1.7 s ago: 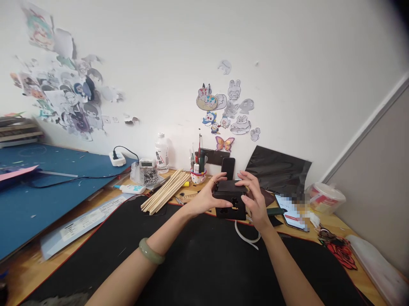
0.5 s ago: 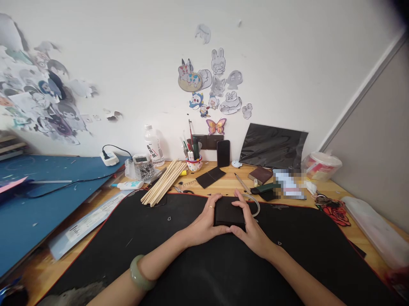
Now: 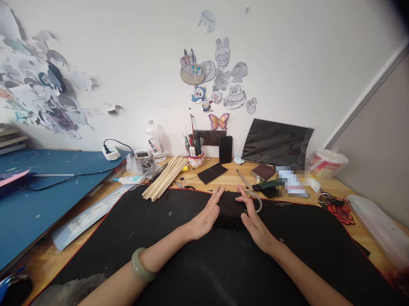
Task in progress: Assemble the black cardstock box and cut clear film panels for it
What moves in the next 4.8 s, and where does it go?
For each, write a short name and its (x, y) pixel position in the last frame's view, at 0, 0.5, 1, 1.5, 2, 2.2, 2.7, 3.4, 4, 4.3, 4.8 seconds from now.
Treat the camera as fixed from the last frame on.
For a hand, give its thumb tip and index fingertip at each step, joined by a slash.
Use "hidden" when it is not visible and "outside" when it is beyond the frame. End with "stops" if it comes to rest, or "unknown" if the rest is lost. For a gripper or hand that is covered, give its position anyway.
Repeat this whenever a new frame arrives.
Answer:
left hand: (222, 206)/(224, 188) (225, 206)/(230, 192) (224, 207)/(229, 192) (223, 206)/(228, 192) (223, 206)/(227, 191) (224, 206)/(227, 191) (223, 206)/(228, 191) (225, 207)/(232, 197) (232, 226)/(235, 207) (232, 226)/(234, 200) (229, 219)/(226, 190)
right hand: (239, 212)/(235, 202) (243, 207)/(235, 201) (230, 223)/(227, 215) (231, 220)/(231, 216) (230, 221)/(228, 219) (230, 221)/(227, 220) (231, 222)/(227, 217) (243, 213)/(236, 198) (236, 223)/(236, 207) (235, 225)/(239, 191) (232, 231)/(246, 187)

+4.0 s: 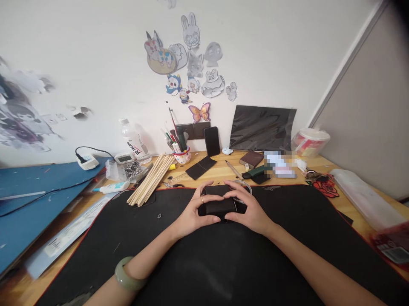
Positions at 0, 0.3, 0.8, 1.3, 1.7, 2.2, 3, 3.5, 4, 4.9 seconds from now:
black cardstock box: (220, 204) (219, 202) (216, 200) (218, 194) (213, 205) stops
left hand: (220, 220)/(223, 199) (221, 219)/(221, 193) (217, 212)/(213, 184) (212, 207)/(202, 173) (216, 221)/(214, 184) (215, 224)/(219, 203) (214, 220)/(217, 207) (215, 219)/(218, 207) (215, 220)/(218, 207) (215, 219)/(216, 197)
right hand: (225, 215)/(224, 199) (224, 218)/(226, 183) (222, 224)/(232, 177) (226, 207)/(230, 184) (225, 217)/(220, 197) (224, 219)/(222, 200) (222, 217)/(227, 209) (222, 218)/(227, 209) (223, 218)/(227, 207) (223, 213)/(223, 194)

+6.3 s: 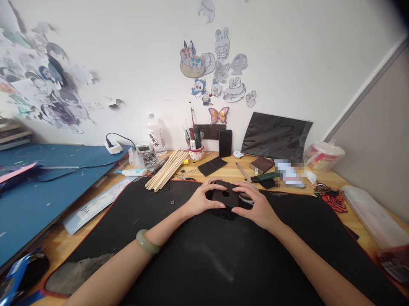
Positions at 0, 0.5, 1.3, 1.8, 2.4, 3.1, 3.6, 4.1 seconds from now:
black cardstock box: (225, 199) (245, 174) (225, 191) (226, 196) (226, 191) (227, 192) (236, 198) (245, 200)
left hand: (226, 208)/(227, 190) (219, 196)/(215, 170) (225, 209)/(218, 175) (218, 221)/(215, 178) (215, 182)/(221, 177) (216, 182)/(216, 188) (217, 187)/(224, 186) (222, 188)/(229, 190)
right hand: (234, 208)/(232, 192) (262, 179)/(253, 175) (237, 208)/(238, 185) (235, 208)/(241, 179) (234, 176)/(235, 181) (235, 177)/(237, 182) (246, 183)/(237, 184) unknown

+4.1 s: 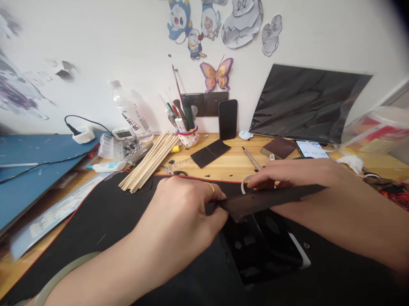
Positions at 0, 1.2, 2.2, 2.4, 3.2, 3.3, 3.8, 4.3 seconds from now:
black cardstock box: (262, 234) (217, 185) (232, 185) (229, 197) (215, 176) (216, 173) (221, 172) (226, 167)
left hand: (216, 204)/(230, 208) (209, 162)/(207, 166) (213, 173)/(205, 142) (224, 185)/(216, 145) (232, 187)/(233, 179) (232, 185)/(231, 178) (236, 179)/(234, 162) (234, 193)/(229, 169)

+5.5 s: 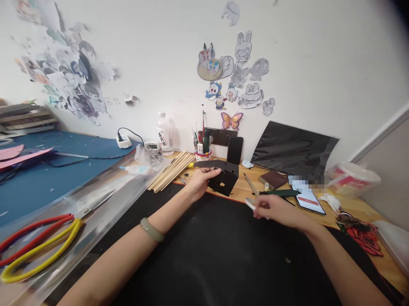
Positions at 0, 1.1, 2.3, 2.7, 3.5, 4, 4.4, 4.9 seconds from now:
black cardstock box: (222, 177) (220, 174) (234, 187) (239, 202) (240, 245) (247, 243) (247, 240) (244, 240)
white tape strip: (254, 207) (276, 187) (271, 185) (272, 188) (295, 222) (306, 254) (307, 258) (301, 264)
left hand: (222, 170)/(223, 171) (258, 205)/(255, 197) (224, 189)/(229, 182) (229, 196)/(234, 187) (241, 253)/(245, 236) (245, 249)/(249, 241) (245, 246)/(251, 240) (245, 245)/(250, 240)
right hand: (257, 208)/(260, 214) (264, 183)/(255, 181) (248, 190)/(256, 174) (248, 202)/(256, 173) (273, 228)/(269, 212) (278, 249)/(278, 248) (277, 248)/(279, 251) (272, 249)/(269, 246)

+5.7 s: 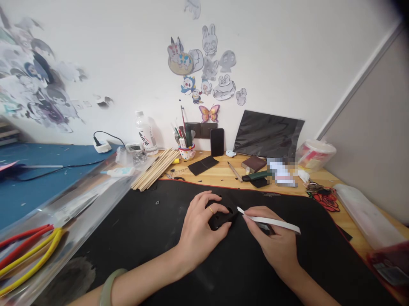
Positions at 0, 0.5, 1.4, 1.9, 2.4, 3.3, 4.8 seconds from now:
black cardstock box: (222, 216) (219, 220) (219, 221) (218, 221) (218, 222) (223, 221) (215, 224)
white tape strip: (270, 221) (263, 228) (260, 236) (259, 241) (259, 241) (264, 224) (251, 171)
left hand: (225, 221)/(228, 213) (223, 222)/(228, 214) (224, 223)/(229, 215) (222, 223)/(229, 215) (222, 223)/(229, 215) (223, 227)/(229, 212) (187, 188)/(192, 179)
right hand: (247, 217)/(246, 217) (241, 224)/(239, 223) (237, 227)/(232, 223) (237, 228)/(227, 222) (237, 229)/(229, 223) (262, 219)/(253, 207) (250, 180)/(244, 182)

